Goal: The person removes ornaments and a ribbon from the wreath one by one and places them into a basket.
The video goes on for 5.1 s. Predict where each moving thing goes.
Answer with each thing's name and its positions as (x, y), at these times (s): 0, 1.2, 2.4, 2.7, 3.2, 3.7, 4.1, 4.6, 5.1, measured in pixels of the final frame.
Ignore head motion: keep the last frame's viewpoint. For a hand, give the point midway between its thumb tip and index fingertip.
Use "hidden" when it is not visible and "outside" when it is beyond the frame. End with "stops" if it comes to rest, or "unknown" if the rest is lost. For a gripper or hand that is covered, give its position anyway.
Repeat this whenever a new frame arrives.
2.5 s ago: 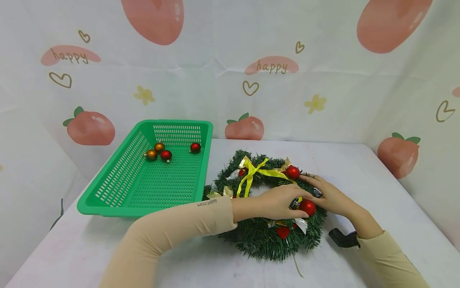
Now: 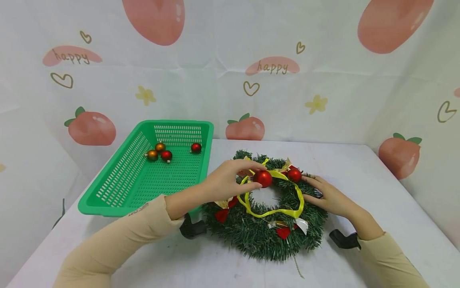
red ball ornament: (263, 178) (199, 137) (182, 139) (181, 140) (172, 156) stops
left hand: (262, 180) (194, 137) (177, 138) (176, 139) (173, 136) (205, 134) (246, 157) (283, 175) (297, 175)

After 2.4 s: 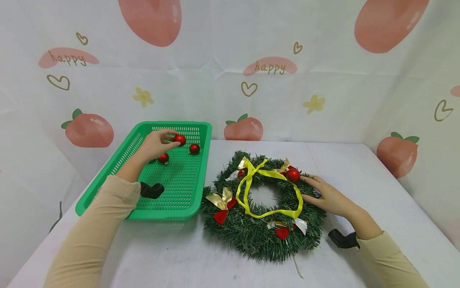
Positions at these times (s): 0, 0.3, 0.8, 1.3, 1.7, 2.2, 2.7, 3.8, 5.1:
red ball ornament: (180, 140) (178, 142) (169, 157) stops
red ball ornament: (293, 175) (293, 175) (293, 175) (293, 175) (293, 175) (293, 175) (293, 176) (292, 173) (254, 171)
left hand: (175, 139) (174, 140) (171, 137) (203, 135) (244, 158) (281, 176) (295, 175) (294, 174) (254, 172)

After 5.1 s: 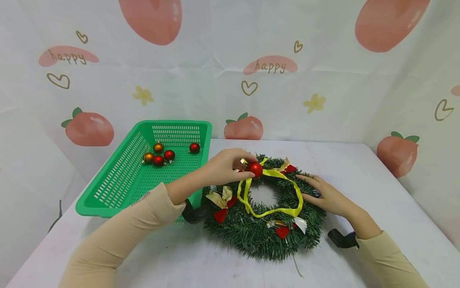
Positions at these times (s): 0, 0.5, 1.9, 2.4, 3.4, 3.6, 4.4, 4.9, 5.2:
red ball ornament: (254, 170) (229, 156) (183, 143) (182, 157) stops
left hand: (254, 171) (226, 157) (180, 141) (181, 139) (238, 162) (246, 167) (253, 179) (255, 176) (254, 173)

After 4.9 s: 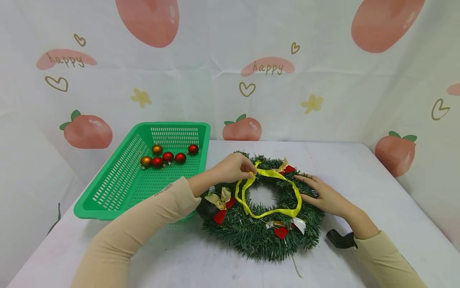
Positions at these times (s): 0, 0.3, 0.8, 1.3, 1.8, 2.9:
yellow ribbon: (267, 190) (268, 190) (267, 187) (262, 174) (238, 164) (176, 119)
left hand: (253, 177) (252, 174) (251, 165) (245, 148) (231, 127) (154, 69)

